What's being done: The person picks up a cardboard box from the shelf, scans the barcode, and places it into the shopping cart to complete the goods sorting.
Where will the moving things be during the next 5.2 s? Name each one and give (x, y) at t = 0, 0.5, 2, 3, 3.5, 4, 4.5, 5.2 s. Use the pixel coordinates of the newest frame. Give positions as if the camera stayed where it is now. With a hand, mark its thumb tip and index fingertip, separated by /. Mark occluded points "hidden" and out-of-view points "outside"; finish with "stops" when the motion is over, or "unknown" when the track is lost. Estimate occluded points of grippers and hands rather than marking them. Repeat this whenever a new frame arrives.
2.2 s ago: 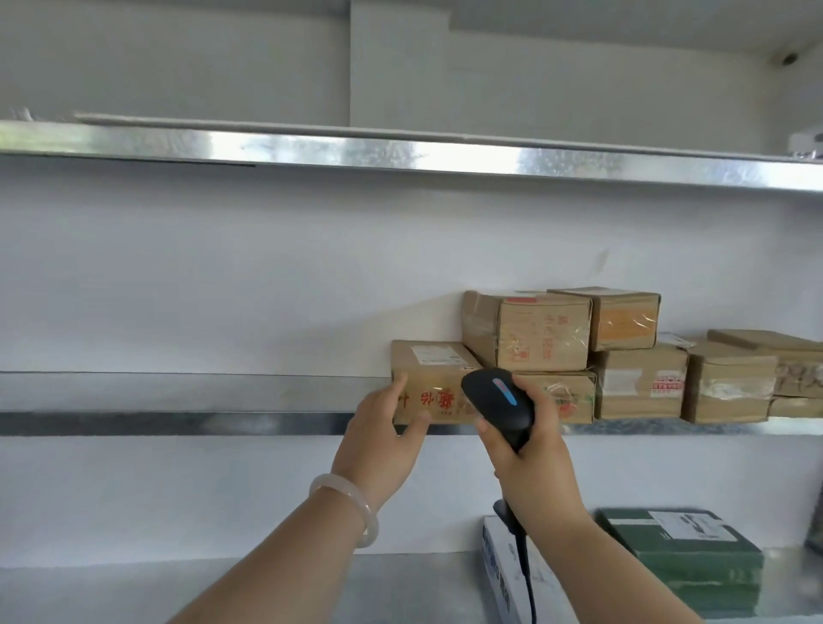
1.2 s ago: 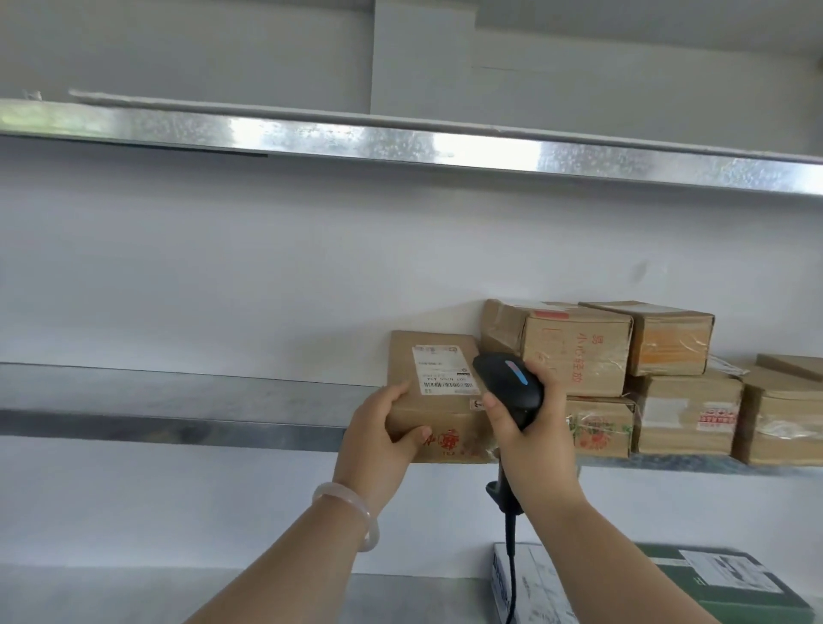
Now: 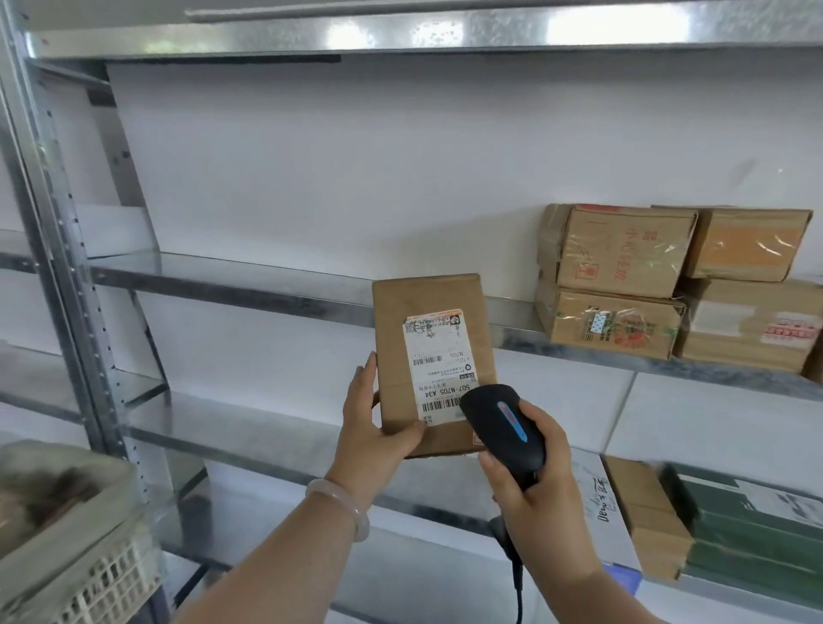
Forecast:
black barcode scanner: (507, 430) (502, 463) (315, 535) outside outside outside (44, 457) (319, 475)
flat brown box with white label: (433, 364) (424, 397) (233, 467) outside outside outside outside hidden
left hand: (429, 417)/(379, 352) (404, 421)/(368, 381) (214, 503)/(168, 467) outside outside outside outside (285, 481)/(283, 417)
right hand: (480, 460)/(515, 410) (477, 493)/(514, 440) (294, 573)/(313, 509) outside outside outside (24, 486)/(46, 435) (297, 493)/(330, 448)

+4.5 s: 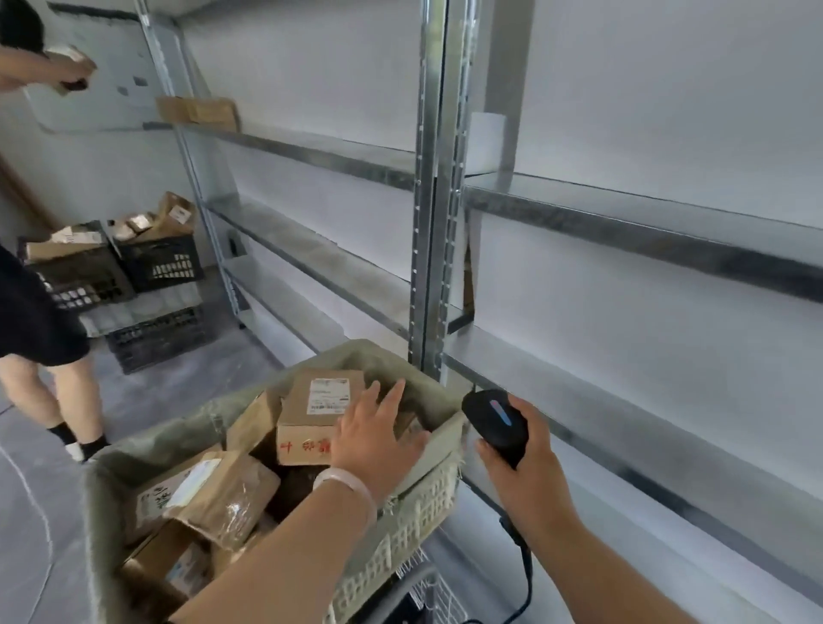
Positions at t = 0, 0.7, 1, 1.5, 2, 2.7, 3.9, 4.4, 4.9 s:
black barcode scanner: (498, 422) outside hidden hidden hidden outside hidden hidden hidden
left hand: (425, 425)/(398, 372) outside outside unknown
right hand: (475, 445)/(505, 400) outside unknown

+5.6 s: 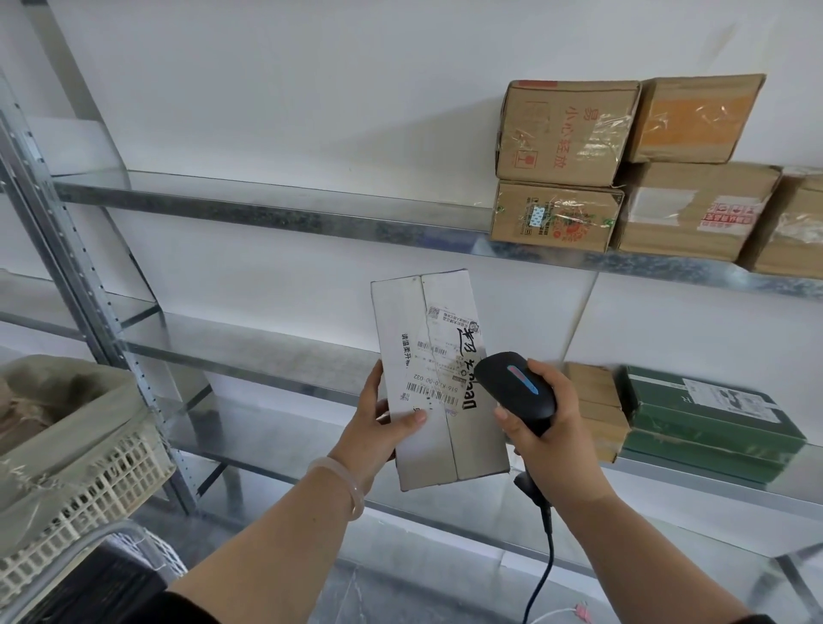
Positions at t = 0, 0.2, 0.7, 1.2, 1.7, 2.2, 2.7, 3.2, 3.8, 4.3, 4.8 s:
black barcode scanner: (518, 391) (497, 391) (449, 420) (461, 433) (365, 431) (133, 400) (78, 362) (74, 325) (66, 342) (68, 315) (136, 291)
white and purple box: (437, 380) (412, 370) (382, 372) (371, 387) (277, 420) (83, 410) (27, 392) (37, 374) (32, 383) stops
left hand: (424, 414)/(390, 361) (409, 403)/(370, 357) (388, 409)/(341, 370) (387, 419)/(337, 387) (287, 451)/(230, 427) (29, 434)/outside outside outside (7, 353)/outside (25, 341)/outside (129, 310)/(119, 279)
right hand: (495, 412)/(526, 365) (475, 416)/(505, 368) (423, 438)/(449, 402) (437, 447)/(463, 416) (342, 454)/(363, 411) (121, 423)/(126, 380) (52, 377)/(81, 346) (57, 335)/(75, 314) (50, 352)/(65, 331) (52, 326)/(72, 302) (128, 309)/(135, 274)

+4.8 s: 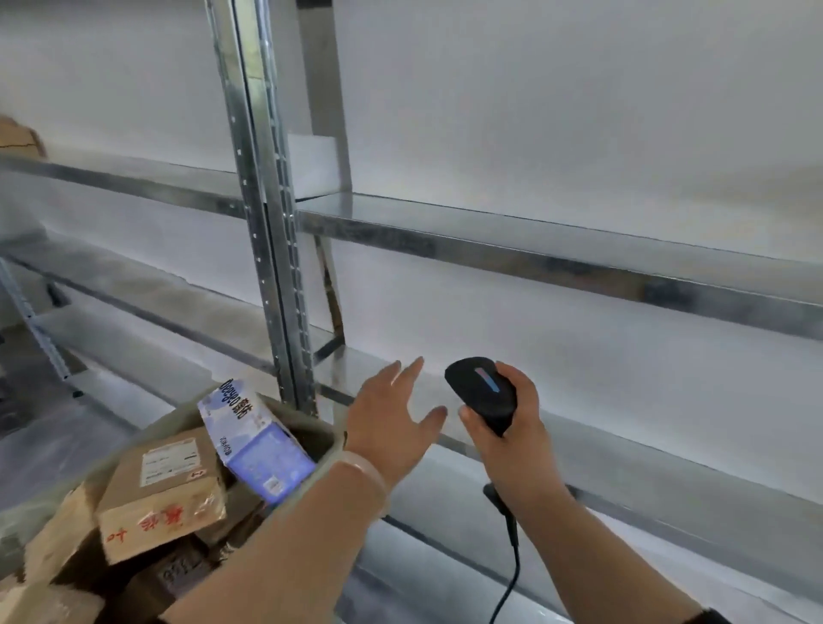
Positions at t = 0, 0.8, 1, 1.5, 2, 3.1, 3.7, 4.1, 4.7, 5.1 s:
black barcode scanner: (485, 391) outside hidden outside outside outside outside outside outside outside
left hand: (442, 401)/(416, 351) outside outside outside outside outside outside outside outside outside
right hand: (463, 411)/(495, 371) outside unknown

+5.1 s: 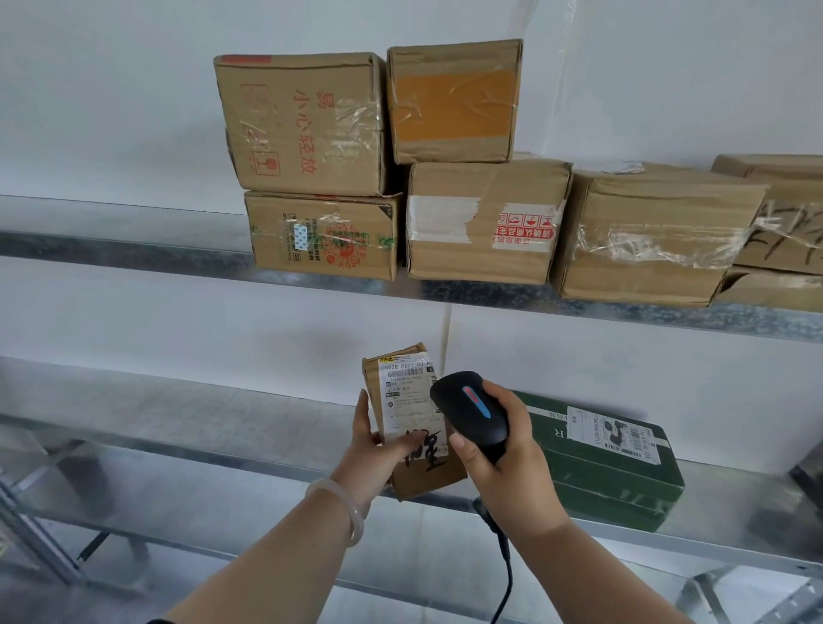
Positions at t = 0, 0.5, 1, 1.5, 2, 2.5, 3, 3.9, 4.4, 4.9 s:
black barcode scanner: (473, 410) (418, 432) (352, 446) outside outside outside outside outside outside outside
small brown box with black handwriting: (411, 419) (367, 429) (308, 455) (8, 511) outside outside outside outside outside hidden
left hand: (425, 432)/(373, 385) (393, 453)/(354, 407) (325, 463)/(268, 439) outside outside outside outside outside outside outside
right hand: (452, 438)/(482, 389) (399, 458)/(420, 410) (333, 473)/(355, 418) outside outside outside outside outside outside outside

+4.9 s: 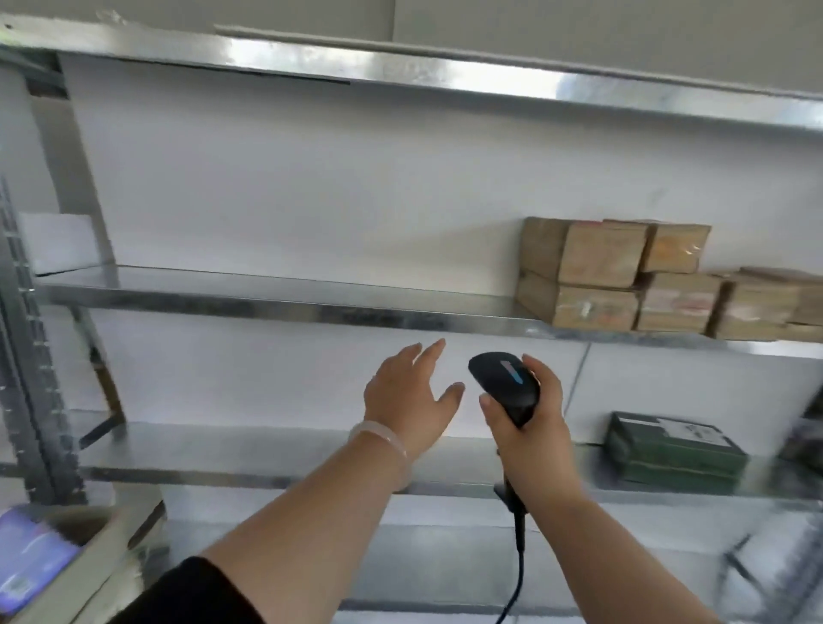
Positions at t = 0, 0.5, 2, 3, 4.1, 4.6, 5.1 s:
black barcode scanner: (508, 385) (637, 322) (701, 219) (643, 362) (621, 412) (619, 404) (590, 411)
brown box with red print and sticky note: (585, 251) (585, 251) (621, 228) (548, 339) (525, 406) (511, 401) (494, 412)
left hand: (461, 379)/(440, 334) (583, 324)/(567, 286) (614, 253)/(607, 209) (564, 352)/(519, 322) (547, 417)/(493, 388) (534, 410)/(480, 385) (523, 433)/(472, 401)
right hand: (486, 395)/(520, 359) (609, 331)/(648, 297) (682, 219)/(721, 198) (616, 385)/(655, 345) (603, 435)/(633, 397) (600, 428)/(630, 384) (575, 434)/(594, 393)

